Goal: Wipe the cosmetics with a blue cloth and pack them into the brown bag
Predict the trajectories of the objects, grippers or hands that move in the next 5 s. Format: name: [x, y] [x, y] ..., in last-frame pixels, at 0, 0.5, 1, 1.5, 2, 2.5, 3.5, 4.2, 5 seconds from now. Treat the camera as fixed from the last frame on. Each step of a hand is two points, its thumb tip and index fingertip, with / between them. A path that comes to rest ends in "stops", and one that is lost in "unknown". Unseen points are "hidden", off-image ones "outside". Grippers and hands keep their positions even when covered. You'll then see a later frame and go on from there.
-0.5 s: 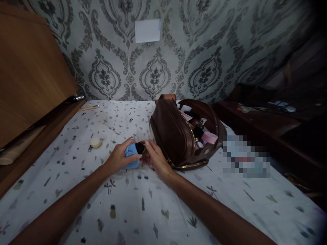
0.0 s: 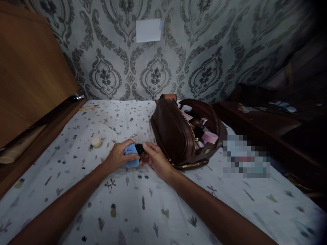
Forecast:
blue cloth: [131, 154] [129, 155] [131, 150] [129, 152] [134, 139] [166, 131] [179, 107] [178, 107] [138, 143]
small jar with black lid: [141, 150] [140, 151] [141, 145] [143, 155] [150, 141] [182, 115] [192, 113] [190, 120] hidden
left hand: [141, 153]/[134, 151] [136, 146]/[136, 150] [138, 149]/[138, 139] [137, 142]/[134, 140] [144, 127]/[138, 130] [182, 88]/[173, 106] [175, 114]/[185, 116] [173, 115]/[186, 115] [138, 137]/[145, 129]
right hand: [141, 143]/[140, 150] [142, 145]/[142, 149] [147, 144]/[142, 141] [133, 158]/[136, 148] [140, 149]/[144, 134] [172, 124]/[179, 97] [195, 120]/[193, 109] [193, 123]/[188, 117] [176, 152]/[183, 163]

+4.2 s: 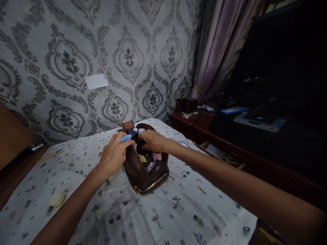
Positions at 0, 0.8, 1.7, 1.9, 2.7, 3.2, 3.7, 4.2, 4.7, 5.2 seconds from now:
blue cloth: [126, 138] [100, 182] [80, 200] [96, 200] [96, 201] [93, 208] [93, 193] [98, 199] [95, 208] [97, 204]
small cream jar with yellow lid: [57, 199] [57, 199] [82, 184] [99, 186] [99, 191] [101, 192] [105, 187] [105, 190] [101, 190] [101, 189]
left hand: [123, 146]/[135, 142] [99, 176]/[106, 165] [82, 180]/[86, 183] [96, 176]/[103, 177] [96, 186]/[102, 183] [91, 176]/[101, 186] [86, 177]/[93, 181] [100, 184]/[105, 182] [96, 180]/[98, 190] [96, 181]/[102, 184]
right hand: [143, 146]/[140, 141] [119, 185]/[129, 191] [94, 195]/[96, 191] [97, 190]/[98, 187] [96, 196]/[104, 188] [100, 201]/[98, 186] [102, 195]/[107, 184] [101, 197]/[106, 183] [98, 196]/[104, 190] [98, 195]/[105, 182]

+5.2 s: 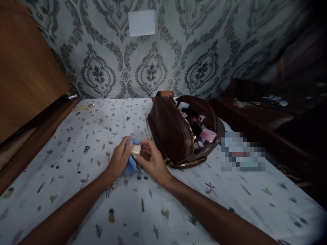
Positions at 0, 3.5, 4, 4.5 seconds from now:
blue cloth: [131, 161] [130, 162] [153, 157] [134, 160]
small cream jar with yellow lid: [136, 150] [139, 152] [161, 150] [142, 145]
left hand: [133, 140]/[136, 146] [137, 138]/[130, 141] [154, 129]/[156, 136] [139, 142]/[141, 139]
right hand: [133, 154]/[138, 144] [134, 158]/[136, 145] [158, 154]/[156, 145] [139, 149]/[142, 144]

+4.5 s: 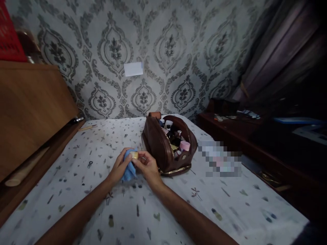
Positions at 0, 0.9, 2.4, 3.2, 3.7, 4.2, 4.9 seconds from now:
blue cloth: [129, 168] [129, 171] [124, 174] [128, 174] [128, 175] [129, 171] [129, 170]
small cream jar with yellow lid: [135, 156] [135, 158] [131, 159] [135, 162] stops
left hand: [133, 153]/[135, 152] [129, 151]/[130, 159] [127, 152]/[133, 156] [132, 160]/[135, 160] [131, 157]/[132, 165] [133, 164]/[135, 159] [134, 165]/[136, 159]
right hand: [132, 158]/[136, 155] [132, 164]/[135, 156] [131, 165]/[132, 156] [134, 168]/[135, 159] [135, 169]/[134, 160] [140, 159]/[136, 156] [138, 158]/[135, 159]

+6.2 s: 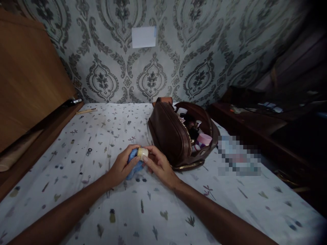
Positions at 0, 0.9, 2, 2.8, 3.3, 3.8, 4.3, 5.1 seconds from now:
blue cloth: [134, 163] [138, 159] [137, 167] [135, 166] [142, 170] [189, 150] [190, 140] [189, 138]
small cream jar with yellow lid: [143, 153] [143, 155] [144, 158] [140, 157] [163, 158] [217, 148] [234, 112] [191, 115]
left hand: [139, 155]/[141, 148] [140, 160]/[145, 146] [141, 163]/[141, 150] [142, 163]/[141, 152] [153, 158]/[146, 155] [193, 136]/[185, 140] [189, 125]/[192, 124] [186, 124]/[188, 126]
right hand: [143, 157]/[141, 151] [142, 157]/[143, 156] [143, 155]/[141, 151] [143, 160]/[136, 148] [162, 173]/[153, 145] [217, 157]/[207, 139] [229, 117]/[230, 107] [190, 118]/[190, 114]

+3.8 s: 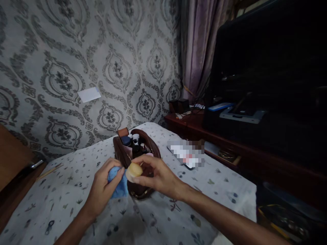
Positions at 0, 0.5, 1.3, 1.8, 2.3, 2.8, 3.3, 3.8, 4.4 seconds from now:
blue cloth: [118, 182] [125, 169] [124, 169] [123, 168] [118, 170] [125, 167] [117, 173] [90, 195] [81, 189]
small cream jar with yellow lid: [134, 171] [145, 138] [134, 143] [131, 143] [129, 143] [129, 143] [129, 143] hidden hidden
brown leather cosmetics bag: [138, 157] [138, 157] [138, 157] [138, 157] [138, 157] [140, 164] stops
left hand: [123, 167]/[122, 172] [126, 156]/[131, 152] [124, 156]/[130, 155] [124, 157]/[129, 155] [116, 159]/[114, 147] [125, 155]/[123, 146] [116, 162]/[118, 157] [105, 179]/[102, 168] [118, 140]/[117, 135]
right hand: [130, 181]/[130, 166] [143, 142]/[143, 135] [133, 146]/[133, 143] [129, 143]/[131, 143] [143, 130]/[143, 125] [144, 138]/[139, 136] [151, 140]/[145, 137] [155, 136]/[144, 137] [132, 131]/[128, 132]

